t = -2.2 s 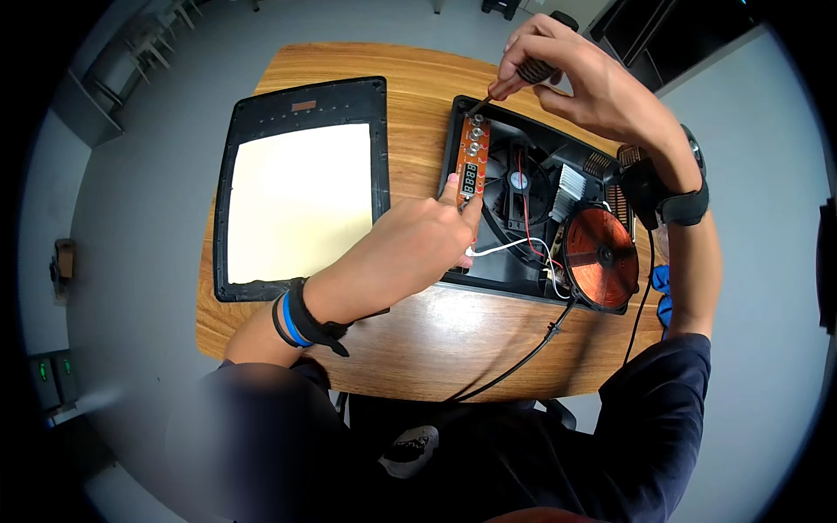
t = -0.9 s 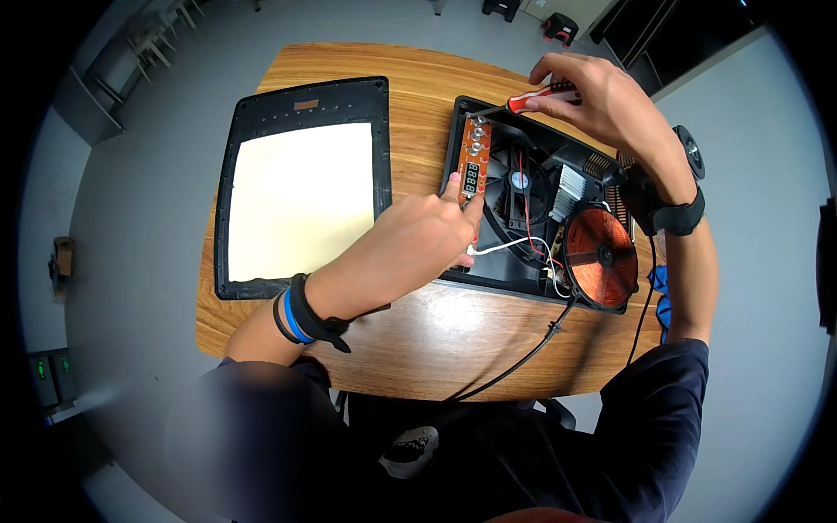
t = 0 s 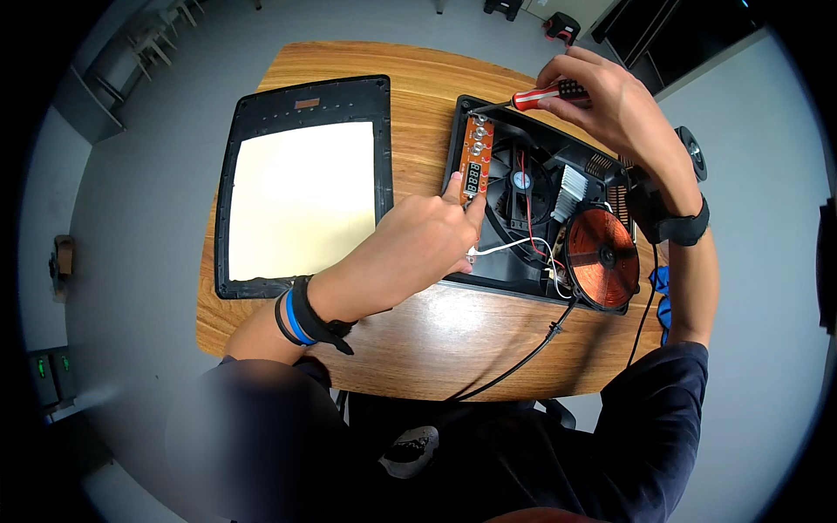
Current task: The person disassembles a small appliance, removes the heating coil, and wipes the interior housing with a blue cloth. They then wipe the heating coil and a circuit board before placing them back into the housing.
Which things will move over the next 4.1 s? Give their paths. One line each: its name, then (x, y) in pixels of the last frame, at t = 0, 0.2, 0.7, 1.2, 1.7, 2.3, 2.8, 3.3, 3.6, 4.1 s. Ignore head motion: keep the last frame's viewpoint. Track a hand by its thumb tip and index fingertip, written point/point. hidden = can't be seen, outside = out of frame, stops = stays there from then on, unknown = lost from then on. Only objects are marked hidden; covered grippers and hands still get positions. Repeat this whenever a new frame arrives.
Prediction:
red and white handled screwdriver: (534, 98) (540, 98) (578, 198) (612, 205) (604, 206) (585, 205) (601, 207) stops
left hand: (463, 267)/(474, 198) (466, 267)/(477, 196) (484, 213)/(476, 164) (464, 196)/(479, 181) (459, 195)/(473, 182) (491, 225)/(509, 211) (566, 253)/(569, 251) (549, 255)/(552, 258) (548, 266)/(551, 268) (545, 281)/(546, 273)
right hand: (540, 103)/(549, 83) (549, 103)/(558, 83) (598, 217)/(605, 193) (624, 222)/(633, 203) (613, 224)/(618, 203) (602, 247)/(601, 215) (590, 266)/(590, 252) (583, 256)/(584, 247) (601, 240)/(600, 226) (669, 233)/(670, 234)

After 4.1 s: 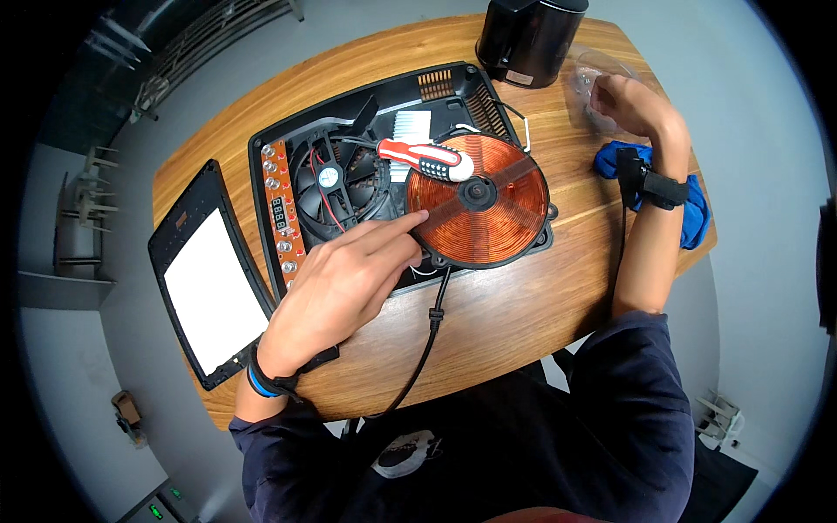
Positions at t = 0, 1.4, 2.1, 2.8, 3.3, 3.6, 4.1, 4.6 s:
red and white handled screwdriver: (405, 153) (405, 153) (407, 153) (270, 280) (272, 285) (261, 292) (219, 310) (195, 315)
clear plastic screw tray: (602, 86) (571, 144) hidden hidden hidden hidden hidden hidden
left hand: (404, 266)/(400, 256) (375, 283)/(387, 270) (293, 287)/(288, 226) (311, 311)/(300, 244) (307, 305)/(297, 244) (308, 307)/(296, 242) (319, 319)/(297, 254) (304, 293)/(294, 264)
right hand: (604, 100)/(606, 100) (566, 107)/(569, 102) (466, 160)/(460, 143) (348, 239)/(300, 221) (345, 248)/(302, 234) (335, 259)/(293, 245) (265, 283)/(245, 258) (240, 302)/(215, 283)

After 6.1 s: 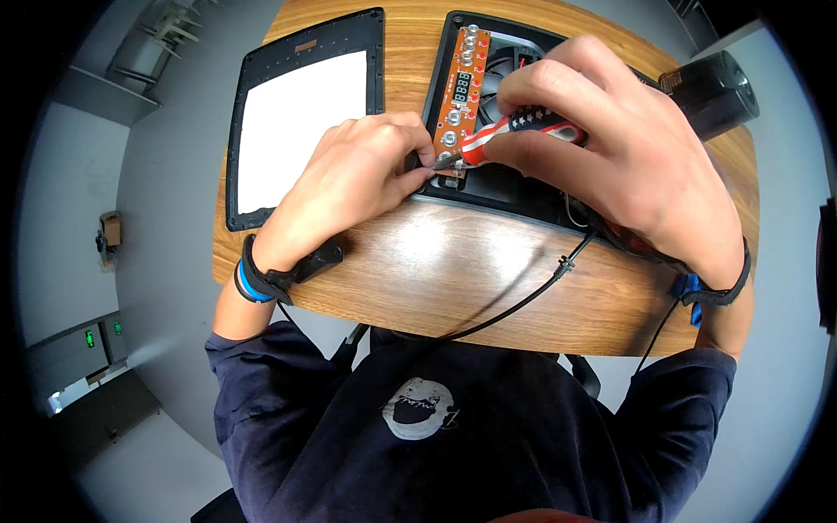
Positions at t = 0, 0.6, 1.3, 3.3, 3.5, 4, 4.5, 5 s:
red and white handled screwdriver: (492, 139) (590, 131) (635, 152) (614, 167) (613, 167) (620, 157) (619, 95) (619, 95)
left hand: (421, 170)/(420, 155) (421, 171)/(421, 162) (415, 169)/(418, 158) (431, 165)/(436, 152) (448, 162)/(457, 153) (547, 180)/(555, 171) (596, 189)/(596, 179) (587, 183)/(591, 182)
right hand: (535, 163)/(503, 137) (632, 152)/(617, 130) (669, 174)/(664, 151) (645, 193)/(638, 150) (641, 195)/(634, 151) (638, 196)/(640, 147) (631, 205)/(636, 184) (623, 201)/(628, 183)

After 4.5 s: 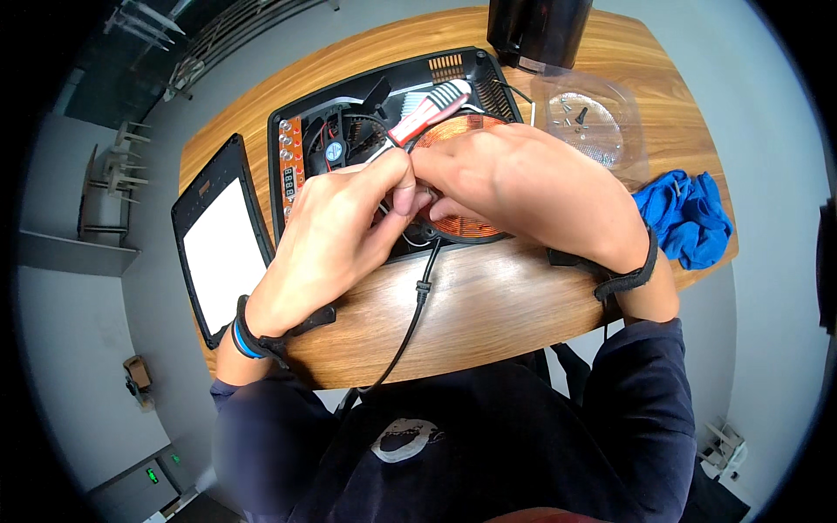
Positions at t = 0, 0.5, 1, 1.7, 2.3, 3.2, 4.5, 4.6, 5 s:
red and white handled screwdriver: (416, 120) (416, 120) (416, 120) (416, 120) (416, 120) (381, 86) (627, 213) (605, 214) (551, 190)
left hand: (410, 204)/(385, 203) (401, 204)/(396, 204) (402, 256)/(403, 229) (400, 258)/(393, 235) (390, 251)/(386, 227) (390, 104)/(367, 84) (466, 248)/(474, 155) (466, 250)/(473, 152) (451, 258)/(485, 123)
right hand: (451, 197)/(439, 176) (448, 197)/(443, 177) (591, 109)/(602, 94) (597, 97)/(593, 89) (586, 95)/(586, 87) (544, 92)/(548, 75) (633, 236)/(647, 220) (612, 234)/(628, 215) (553, 208)/(568, 178)

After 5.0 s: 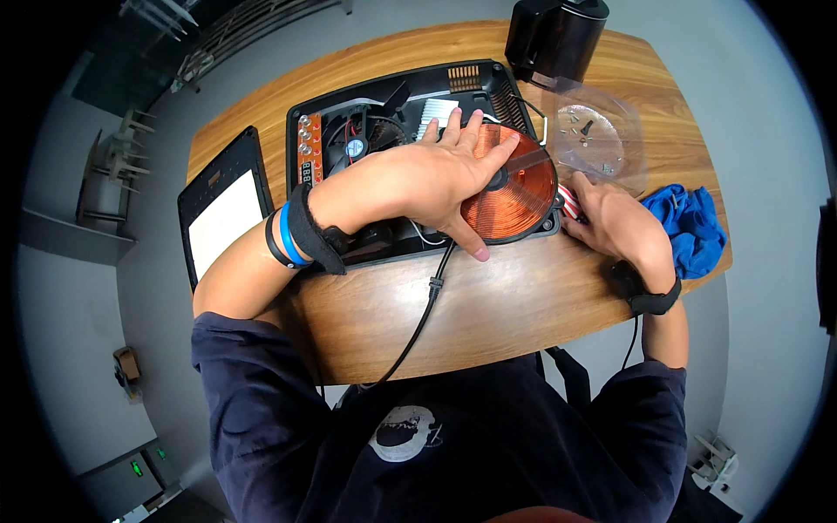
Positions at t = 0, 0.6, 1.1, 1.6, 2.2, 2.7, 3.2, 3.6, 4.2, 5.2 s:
red and white handled screwdriver: (566, 200) (563, 225) (563, 225) (563, 225) (563, 225) (563, 225) (563, 225) (563, 225) (563, 225) hidden
round copper heating coil: (501, 180) (498, 175) (472, 127) (461, 129) (474, 129) (537, 152) (548, 166) (524, 129) (435, 149) (314, 133)
main circuit board with heat sink: (437, 116) (437, 116) (437, 116) (437, 116) (437, 116) (455, 184) (467, 170) (423, 149) (356, 192) (301, 211)
orange control board with display: (310, 165) (310, 165) (310, 165) (310, 165) (310, 165) (310, 165) (310, 165) (310, 165) (310, 165) (337, 232)
left hand: (472, 258)/(510, 135) (467, 246)/(497, 125) (452, 189)/(477, 81) (442, 192)/(454, 82) (451, 197)/(457, 89) (476, 133)/(457, 63) (466, 163)/(457, 135) (435, 126)/(440, 96) (362, 146)/(372, 140) (281, 145)/(295, 127)
right hand: (565, 218)/(579, 191) (561, 217)/(550, 153) (546, 175)/(530, 119) (522, 165)/(516, 107) (518, 120)/(528, 91) (583, 123)/(569, 102) (590, 130)/(570, 109) (576, 103)/(555, 88) (495, 97)/(473, 90) (404, 140)/(390, 151)

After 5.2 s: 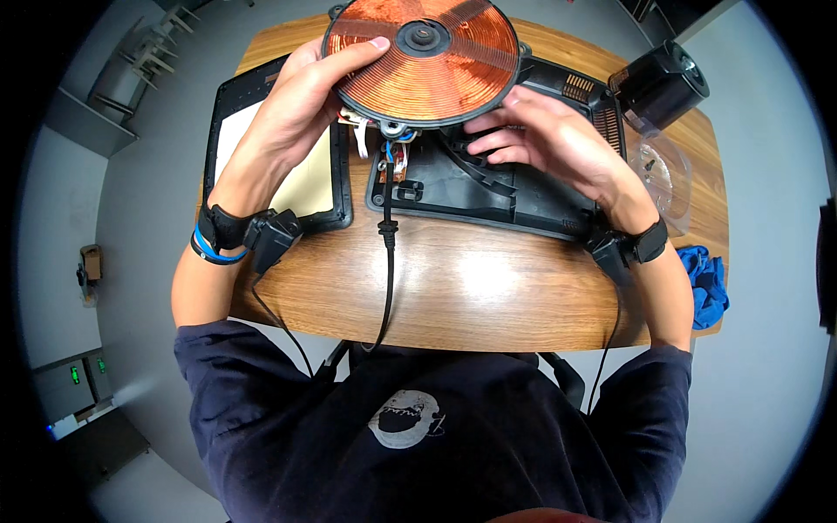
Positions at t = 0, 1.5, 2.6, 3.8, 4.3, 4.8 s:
round copper heating coil: (421, 46) (371, 58) (326, 57) (249, 113) (264, 120) (259, 121)
main circuit board with heat sink: (360, 124) (315, 150) (286, 158) (232, 175) (230, 180) hidden
orange control board with display: (394, 160) (352, 174) (327, 173) (255, 185) (248, 186) (228, 188)
black cooling fan: hidden hidden (452, 72) (282, 156) hidden hidden
left hand: (385, 40)/(394, 36) (313, 53)/(332, 50) (250, 66)/(284, 52) (223, 119)/(231, 119) (241, 117)/(236, 122) (238, 116)/(217, 99)
right hand: (504, 95)/(476, 102) (389, 177)/(356, 118) (434, 64)/(421, 66) (449, 214)/(433, 193) (490, 217)/(473, 192) (583, 209)/(570, 182)

